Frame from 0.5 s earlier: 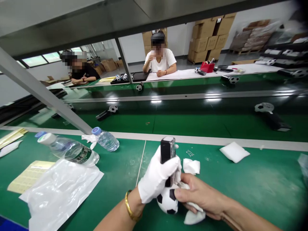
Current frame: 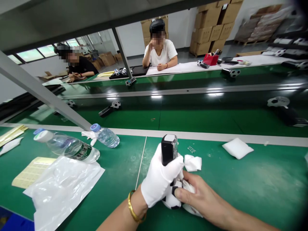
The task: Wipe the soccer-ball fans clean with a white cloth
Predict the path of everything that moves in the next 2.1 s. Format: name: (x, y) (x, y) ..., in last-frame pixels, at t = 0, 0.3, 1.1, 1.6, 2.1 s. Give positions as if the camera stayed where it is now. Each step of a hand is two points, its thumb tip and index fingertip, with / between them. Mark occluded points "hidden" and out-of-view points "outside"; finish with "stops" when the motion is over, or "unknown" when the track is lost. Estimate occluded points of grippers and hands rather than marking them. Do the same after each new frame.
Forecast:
soccer-ball fan with black handle: (170, 173) (168, 167) (153, 147) (156, 132) hidden
white wiping cloth: (190, 198) (190, 193) (183, 177) (191, 161) (198, 155)
left hand: (182, 157)/(177, 154) (176, 151)/(171, 143) (138, 138)/(141, 136) (145, 133)/(149, 131) unknown
right hand: (176, 190)/(167, 181) (170, 180)/(167, 176) (174, 149)/(165, 151) (191, 136)/(184, 137) (203, 135)/(198, 132)

